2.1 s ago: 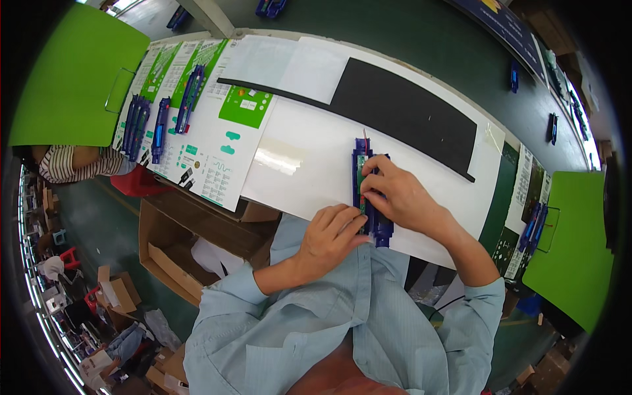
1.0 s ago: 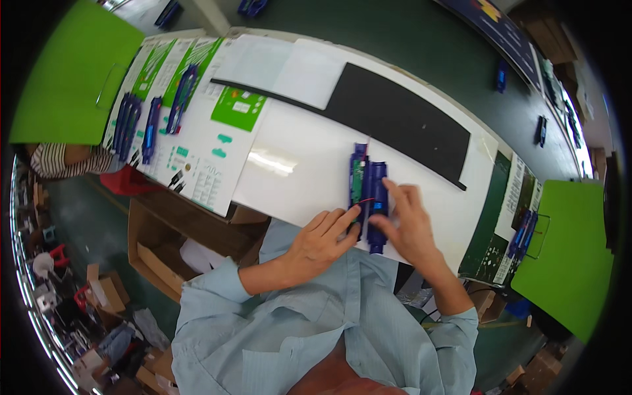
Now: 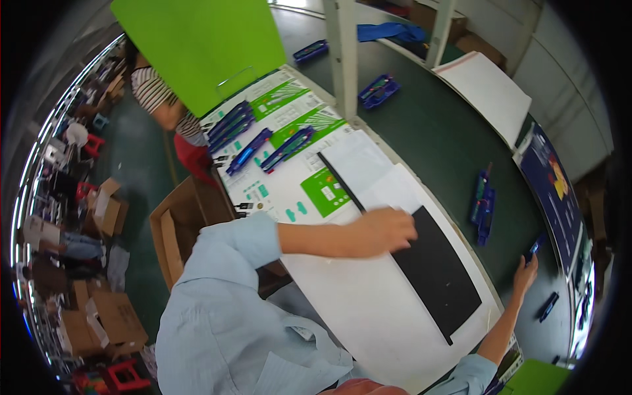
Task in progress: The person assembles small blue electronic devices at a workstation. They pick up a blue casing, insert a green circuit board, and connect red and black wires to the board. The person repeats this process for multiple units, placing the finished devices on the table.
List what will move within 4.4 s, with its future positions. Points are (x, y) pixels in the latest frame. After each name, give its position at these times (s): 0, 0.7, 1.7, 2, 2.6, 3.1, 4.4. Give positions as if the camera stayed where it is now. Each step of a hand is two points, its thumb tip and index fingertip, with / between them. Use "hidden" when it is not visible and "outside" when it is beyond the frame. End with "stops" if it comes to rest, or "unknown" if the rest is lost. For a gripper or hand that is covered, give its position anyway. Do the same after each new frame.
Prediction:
blue casing with green circuit board: (288, 148) (327, 229) (362, 342) (362, 342) (366, 310) (368, 307) (385, 314)
blue casing with battery: (534, 250) (395, 326) (376, 335) (376, 335) (378, 318) stops
small black foam pad: hidden hidden (475, 296) (437, 331) (367, 326) (366, 324) hidden
left hand: (397, 239)/(402, 231) (308, 253)/(302, 249) (438, 321)/(461, 310) (404, 322)/(418, 314) (334, 338)/(349, 333) (335, 339)/(349, 335) (346, 329)/(367, 326)
right hand: (523, 254)/(534, 250) (350, 345)/(369, 342) (475, 295)/(485, 287) (441, 335)/(454, 328) (373, 324)/(384, 318) (370, 324)/(383, 317) (380, 311)/(381, 304)

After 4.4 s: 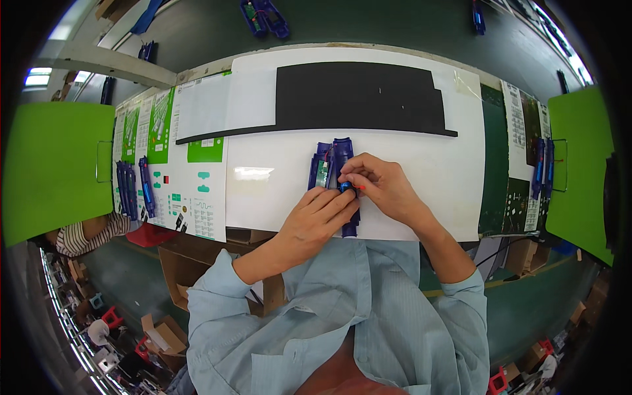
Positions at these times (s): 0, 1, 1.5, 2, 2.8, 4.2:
blue casing with green circuit board: (320, 180) (316, 186) (309, 190) (310, 188) (300, 199) (297, 198)
blue casing with battery: (346, 186) (336, 193) (335, 197) (337, 196) (322, 200) (314, 219)
left hand: (341, 222)/(354, 202) (333, 197)/(329, 174) (332, 187)/(339, 174) (329, 196)/(325, 189) (315, 217)/(316, 211) (327, 247)/(319, 229)
right hand: (350, 178)/(345, 171) (350, 191)/(340, 167) (345, 187)/(340, 157) (343, 187)/(341, 183) (331, 192)/(330, 188) (328, 204)/(323, 193)

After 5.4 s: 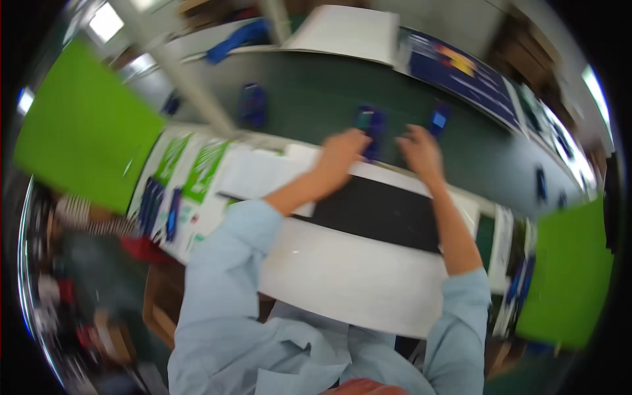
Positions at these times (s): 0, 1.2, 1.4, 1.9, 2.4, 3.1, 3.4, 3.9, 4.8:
blue casing with green circuit board: (363, 130) (337, 135) stops
blue casing with battery: (376, 135) (348, 140) stops
blue casing with green circuit board: (156, 209) (156, 209) (168, 185) (288, 260) (342, 279) (341, 279) stops
blue casing with battery: (437, 118) (359, 287) (363, 285) (363, 281) (363, 281) (365, 283) (363, 282) (361, 283) (351, 291)
blue casing with battery: (174, 214) (194, 191) stops
left hand: (361, 168)/(363, 155) (206, 204)/(195, 200) (170, 198)/(162, 195) (285, 275)/(278, 273) (348, 267)/(353, 259) (351, 271)/(349, 267) (350, 272)/(347, 268) (350, 279)/(349, 273) (333, 319)/(335, 299)
right hand: (400, 145)/(408, 133) (358, 319)/(363, 307) (357, 319)/(362, 307) (355, 313)/(363, 297) (357, 266)/(359, 263) (358, 270)/(359, 267) (357, 272)/(358, 269) (358, 275)/(360, 271) (345, 288)/(346, 286)

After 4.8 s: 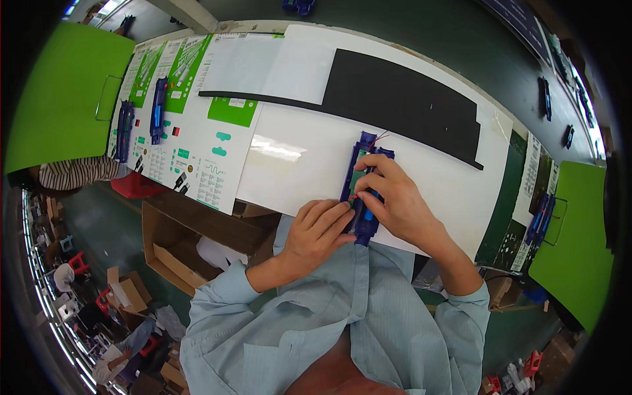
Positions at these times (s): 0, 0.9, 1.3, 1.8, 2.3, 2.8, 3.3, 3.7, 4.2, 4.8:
blue casing with green circuit board: (357, 178) (359, 177) (360, 175) (360, 175) (349, 176) (349, 176) (357, 177) (360, 177) (358, 177) outside
blue casing with battery: (373, 199) (376, 200) (377, 199) (375, 198) (370, 198) (370, 198) (378, 196) (381, 195) (380, 188) outside
blue casing with battery: (545, 100) (545, 100) (545, 100) (545, 100) (545, 100) (545, 100) (545, 100) (545, 100) (545, 100) (509, 67)
small black foam pad: hidden hidden hidden hidden (472, 126) (481, 132) (379, 215) (378, 213) (386, 202) hidden
left hand: (350, 236)/(352, 211) (353, 239)/(354, 215) (353, 241)/(355, 215) (350, 240)/(351, 215) (426, 184)/(451, 167) (440, 163)/(458, 150) (358, 249)/(371, 235) (360, 248)/(372, 234) (351, 241)/(364, 221) (380, 47)/(381, 32)
right hand: (363, 196)/(366, 193) (362, 192)/(364, 191) (363, 197)/(363, 194) (379, 193)/(373, 183) (474, 134)/(480, 111) (481, 133)/(489, 120) (384, 205)/(390, 179) (382, 204)/(387, 181) (431, 174)/(446, 145) (514, 83)/(525, 73)

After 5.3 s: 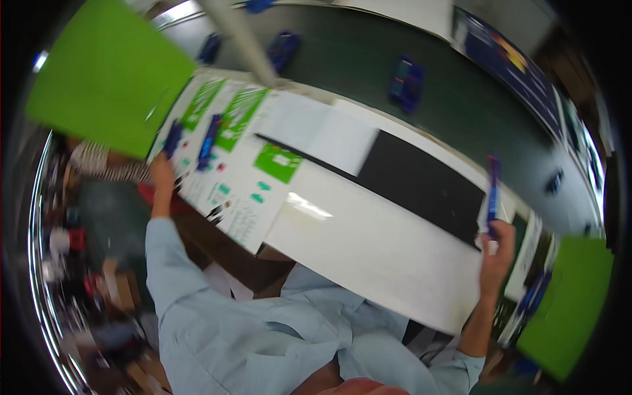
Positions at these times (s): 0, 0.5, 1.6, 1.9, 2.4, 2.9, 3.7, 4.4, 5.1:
blue casing with green circuit board: (173, 141) (340, 232) (356, 241) (352, 239) (354, 240) (355, 238) (354, 242) (350, 242) (365, 238)
blue casing with battery: (493, 202) (390, 262) (375, 281) (388, 257) (389, 255) (389, 256) (390, 259) (374, 259) (375, 266)
small black foam pad: hidden (481, 241) (468, 258) (387, 276) (382, 270) (382, 269) hidden hidden hidden
left hand: (172, 157)/(168, 153) (331, 256)/(326, 245) (434, 257)/(445, 249) (358, 302)/(375, 293) (357, 300)/(374, 292) (357, 299)/(375, 292) (376, 243)/(375, 238) (344, 261)/(348, 254) (349, 291)/(357, 277)
right hand: (481, 238)/(492, 226) (359, 298)/(377, 278) (468, 257)/(472, 254) (394, 271)/(397, 268) (387, 266)/(391, 263) (400, 247)/(408, 245) (384, 246)/(388, 242) (358, 258)/(359, 252) (364, 255)/(365, 253)

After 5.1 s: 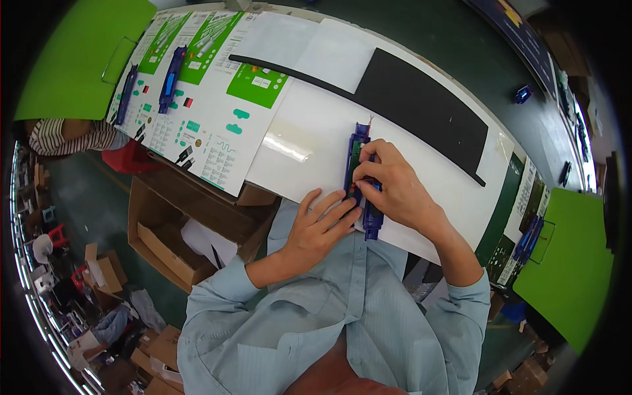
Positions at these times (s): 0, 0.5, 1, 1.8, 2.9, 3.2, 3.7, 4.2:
blue casing with green circuit board: (355, 168) (357, 168) (357, 167) (356, 165) (362, 168) (434, 59) (424, 19) (424, 19)
blue casing with battery: (375, 197) (376, 194) (376, 189) (379, 190) (401, 192) (452, 70) (441, 30) (441, 30)
blue casing with green circuit board: (126, 95) (126, 95) (126, 95) (126, 95) (126, 95) (126, 95) (121, 106) (233, 105)
blue casing with battery: (521, 94) (521, 94) (521, 94) (521, 94) (521, 94) (521, 94) (497, 60) (450, 162)
left hand: (348, 229)/(357, 212) (348, 230)/(358, 214) (347, 229)/(358, 213) (346, 229)/(358, 212) (345, 227)/(362, 207) (414, 81)/(418, 78) (155, 68)/(148, 58) (224, 138)/(222, 119)
right hand: (364, 184)/(364, 183) (363, 185)/(362, 180) (362, 188)/(361, 184) (361, 190)/(354, 182) (384, 226)/(385, 180) (434, 76)/(432, 56) (484, 71)/(490, 65) (427, 211)/(438, 194)

